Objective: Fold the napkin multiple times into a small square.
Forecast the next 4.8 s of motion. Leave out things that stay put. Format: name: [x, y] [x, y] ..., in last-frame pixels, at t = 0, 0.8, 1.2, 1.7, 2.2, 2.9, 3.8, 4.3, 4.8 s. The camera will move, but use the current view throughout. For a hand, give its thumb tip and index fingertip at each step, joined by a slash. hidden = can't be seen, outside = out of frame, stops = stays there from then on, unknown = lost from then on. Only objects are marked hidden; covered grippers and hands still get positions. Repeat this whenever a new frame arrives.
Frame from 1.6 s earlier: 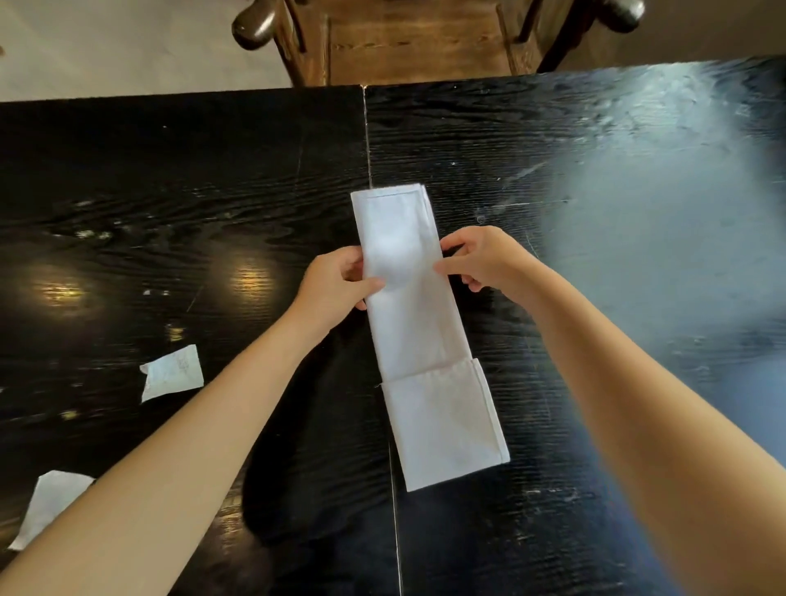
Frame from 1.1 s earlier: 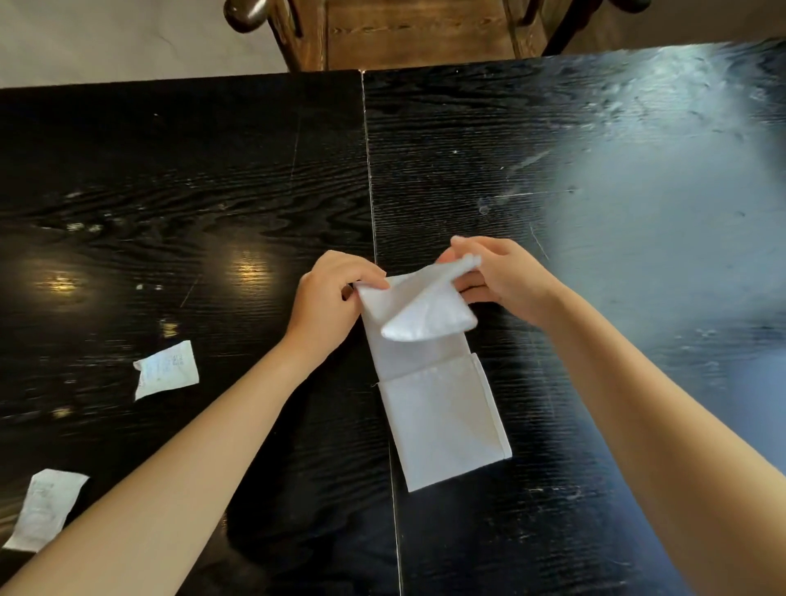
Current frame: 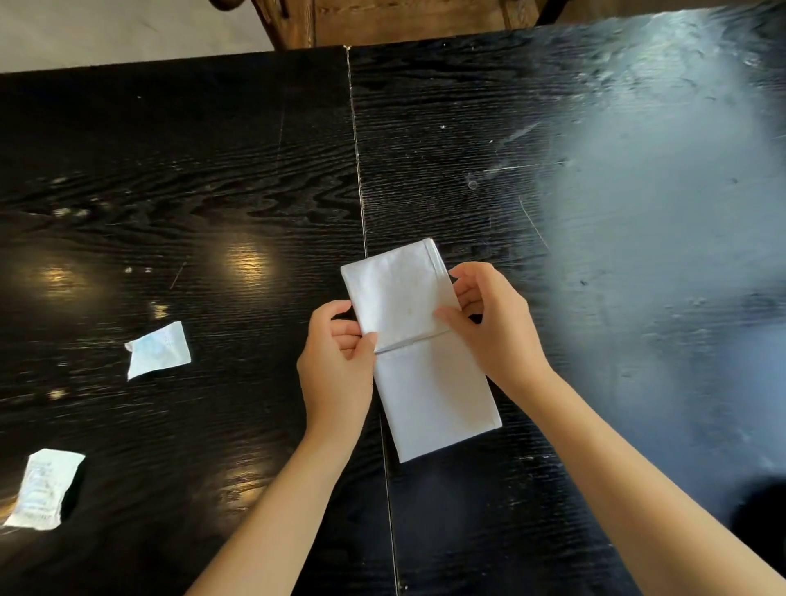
white cloth napkin: [419, 349] [418, 353] [419, 353] [416, 348] [428, 368] [434, 397] [428, 399] [438, 404] [456, 416]
left hand: [370, 330]/[351, 299] [389, 327]/[364, 291] [395, 325]/[369, 288] [382, 282]/[377, 242] [393, 301]/[393, 297] [423, 470]/[419, 439] [411, 421]/[397, 365] [414, 377]/[407, 316] [478, 373]/[486, 346]
right hand: [442, 307]/[446, 274] [412, 306]/[414, 260] [411, 307]/[415, 258] [422, 425]/[427, 367] [454, 396]/[446, 350] [486, 400]/[479, 387] [431, 388]/[444, 326] [491, 401]/[513, 351] [513, 414]/[525, 388]

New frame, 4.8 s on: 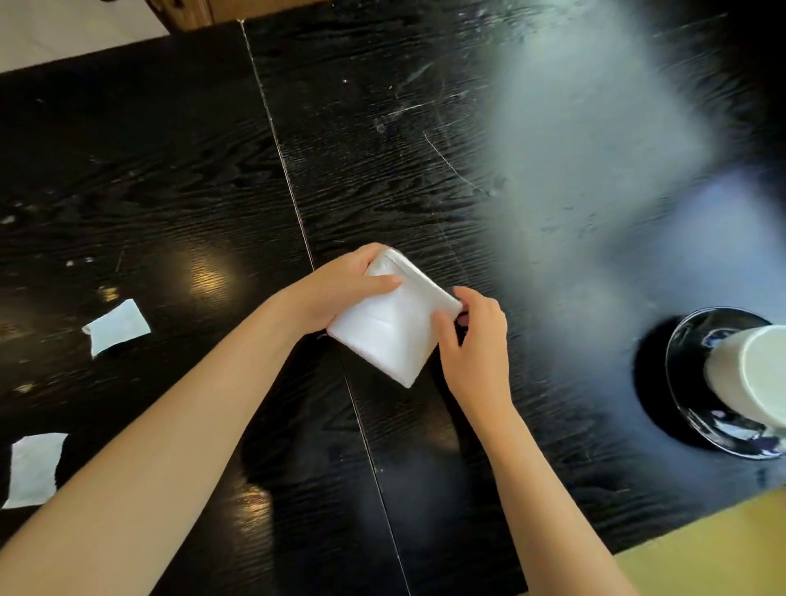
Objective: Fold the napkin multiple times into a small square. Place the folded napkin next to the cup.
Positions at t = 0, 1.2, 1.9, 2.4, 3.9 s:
white cloth napkin: [393, 318] [542, 412] outside outside outside
left hand: [403, 278]/[410, 258] [524, 340]/[493, 349] outside outside outside
right hand: [442, 309]/[450, 287] [637, 390]/[582, 396] outside outside outside

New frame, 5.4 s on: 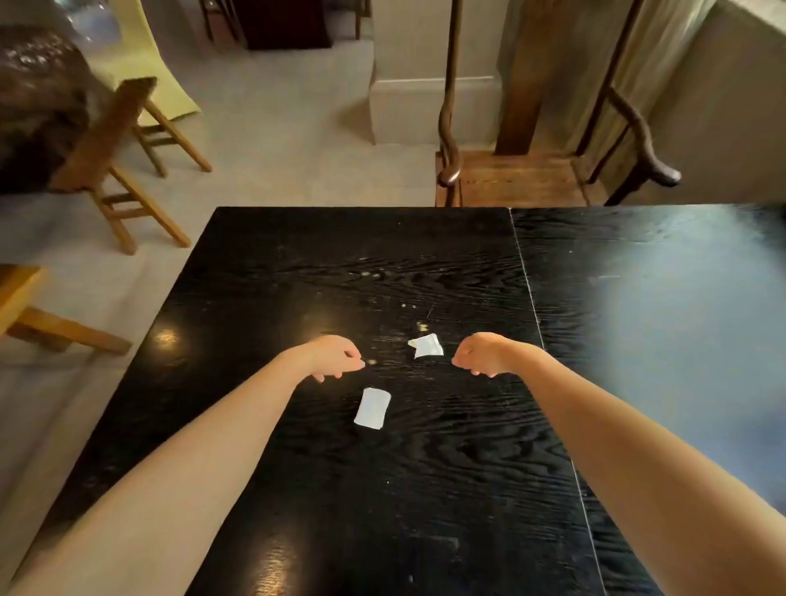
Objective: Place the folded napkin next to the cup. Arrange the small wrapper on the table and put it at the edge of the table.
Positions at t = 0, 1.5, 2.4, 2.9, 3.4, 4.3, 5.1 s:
small pale wrapper: [426, 347] [442, 383] [703, 470] outside outside outside outside
small pale wrapper: [372, 408] [418, 386] [691, 469] outside [771, 551] outside outside
left hand: [363, 361]/[360, 359] [409, 374]/[417, 373] [725, 502]/[701, 443] outside [754, 535]/[757, 535] [770, 538]/[773, 529] [784, 529]/[779, 513]
right hand: [455, 357]/[460, 363] [432, 376]/[432, 373] [711, 461]/[710, 453] outside outside outside [770, 564]/outside

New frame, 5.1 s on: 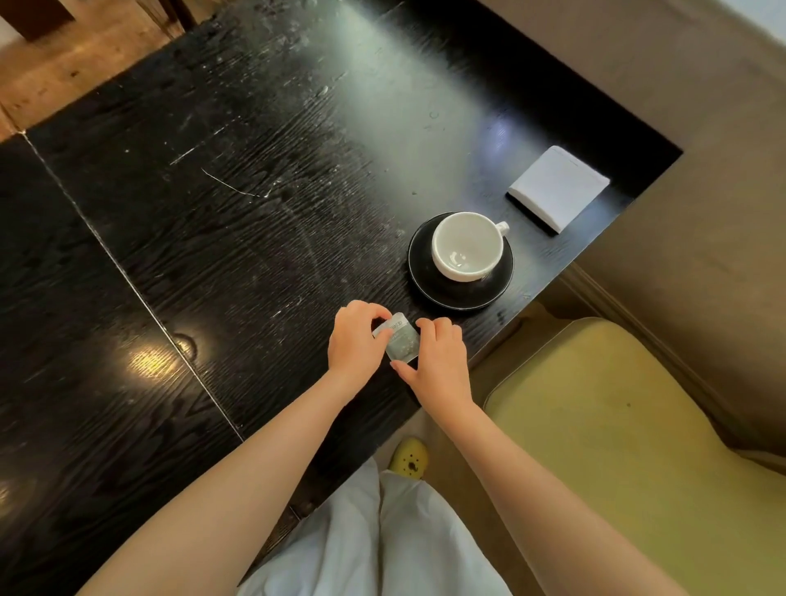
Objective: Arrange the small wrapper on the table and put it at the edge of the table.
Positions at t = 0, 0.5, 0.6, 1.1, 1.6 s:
right hand: [393, 358]/[419, 317] [402, 361]/[422, 326] [405, 362]/[421, 327] [407, 364]/[422, 323] [422, 352]/[448, 317]

